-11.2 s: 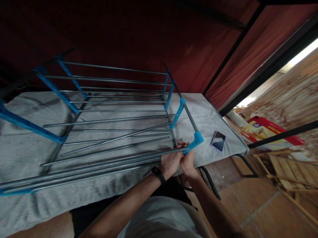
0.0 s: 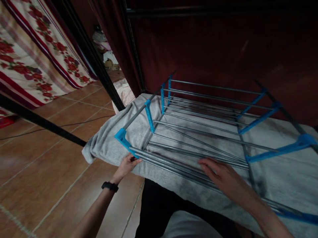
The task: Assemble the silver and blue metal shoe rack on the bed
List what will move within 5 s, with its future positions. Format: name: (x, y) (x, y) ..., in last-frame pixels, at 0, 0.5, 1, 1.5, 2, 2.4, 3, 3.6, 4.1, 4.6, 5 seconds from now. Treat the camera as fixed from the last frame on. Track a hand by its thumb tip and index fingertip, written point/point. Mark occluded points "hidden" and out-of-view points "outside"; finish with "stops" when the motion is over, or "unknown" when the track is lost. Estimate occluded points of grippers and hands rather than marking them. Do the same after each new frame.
silver and blue metal shoe rack: (199, 132) (200, 130) (198, 129) (190, 129) (191, 129) (191, 130) (191, 130) (199, 131) stops
silver metal rod: (196, 147) (196, 147) (196, 145) (189, 138) (190, 138) (190, 137) (190, 150) (198, 141) (198, 146) stops
left hand: (143, 160)/(141, 159) (132, 152)/(135, 147) (151, 135)/(151, 131) (156, 131)/(153, 129) (158, 129)/(155, 128) (156, 130)/(154, 129) (157, 131)/(154, 129) (155, 131)/(155, 128) (155, 132)/(155, 130) stops
right hand: (203, 166)/(197, 164) (191, 131)/(186, 126) (181, 147)/(178, 142) (183, 138)/(178, 138) (177, 138)/(176, 138) (178, 138)/(177, 137) (178, 145)/(179, 147) (189, 141)/(186, 141) (188, 143)/(185, 144) stops

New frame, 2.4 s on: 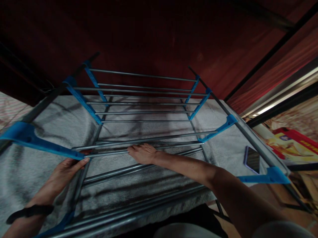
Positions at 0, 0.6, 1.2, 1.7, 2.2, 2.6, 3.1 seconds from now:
silver and blue metal shoe rack: (147, 136) (147, 135) (155, 134) stops
silver metal rod: (147, 149) (150, 166) (156, 148) (158, 153) stops
right hand: (131, 155)/(131, 153) (134, 164)/(137, 165) (148, 150)/(145, 150) (147, 154)/(145, 155) stops

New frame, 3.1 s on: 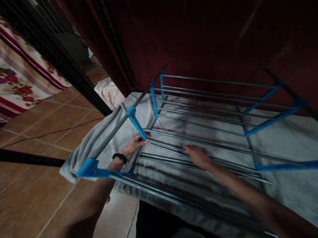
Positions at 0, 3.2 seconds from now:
silver and blue metal shoe rack: (199, 136) (192, 133)
silver metal rod: (200, 157) (186, 148)
left hand: (148, 142)/(148, 138) (255, 158)/(257, 162)
right hand: (187, 153)/(182, 152) (257, 174)/(256, 178)

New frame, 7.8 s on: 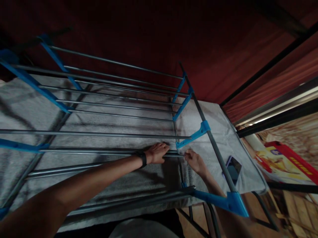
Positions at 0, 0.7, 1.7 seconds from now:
left hand: (163, 160)/(167, 154) (161, 154)/(160, 155) (163, 152)/(169, 150)
right hand: (185, 156)/(184, 156) (180, 150)/(179, 149) (177, 150)/(177, 145)

